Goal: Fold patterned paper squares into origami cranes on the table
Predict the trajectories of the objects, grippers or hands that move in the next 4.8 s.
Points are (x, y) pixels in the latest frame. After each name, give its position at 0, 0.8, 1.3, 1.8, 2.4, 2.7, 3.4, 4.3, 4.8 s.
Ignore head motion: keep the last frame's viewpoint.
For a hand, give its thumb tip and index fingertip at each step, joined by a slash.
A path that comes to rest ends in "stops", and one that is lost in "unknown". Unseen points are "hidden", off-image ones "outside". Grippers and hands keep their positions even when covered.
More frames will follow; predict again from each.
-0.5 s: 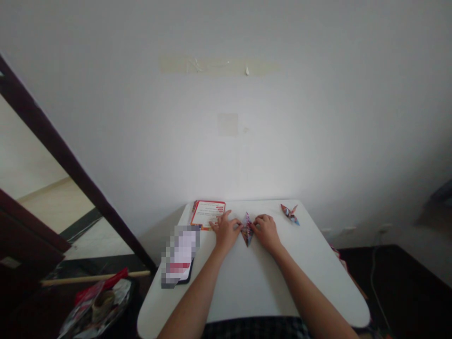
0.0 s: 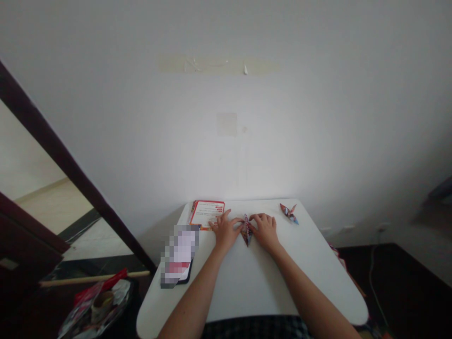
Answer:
left hand: (242, 227)/(242, 221) (244, 228)/(242, 225) (245, 226)/(242, 225) (242, 228)/(242, 225) (241, 230)/(241, 225) (242, 230)/(243, 225) (244, 232)/(243, 225) (246, 237)/(244, 224) (247, 243)/(243, 224)
right hand: (250, 225)/(251, 219) (249, 226)/(249, 223) (247, 226)/(249, 224) (249, 227)/(249, 223) (253, 227)/(250, 224) (251, 229)/(249, 224) (250, 237)/(249, 224) (250, 247)/(249, 225) (250, 250)/(249, 225)

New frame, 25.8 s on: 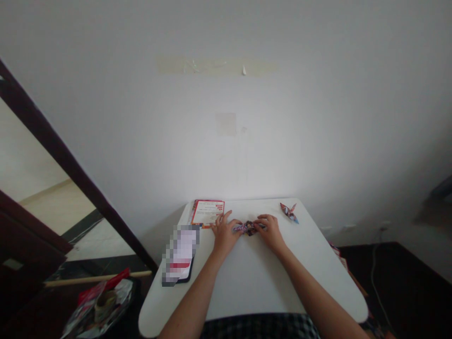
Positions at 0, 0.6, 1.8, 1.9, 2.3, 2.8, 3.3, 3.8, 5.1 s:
right hand: (256, 224)/(253, 223) (257, 225)/(253, 222) (254, 233)/(249, 229) (254, 234)/(249, 229) (253, 233)/(249, 230) (253, 229)/(251, 229) (253, 227)/(255, 228) stops

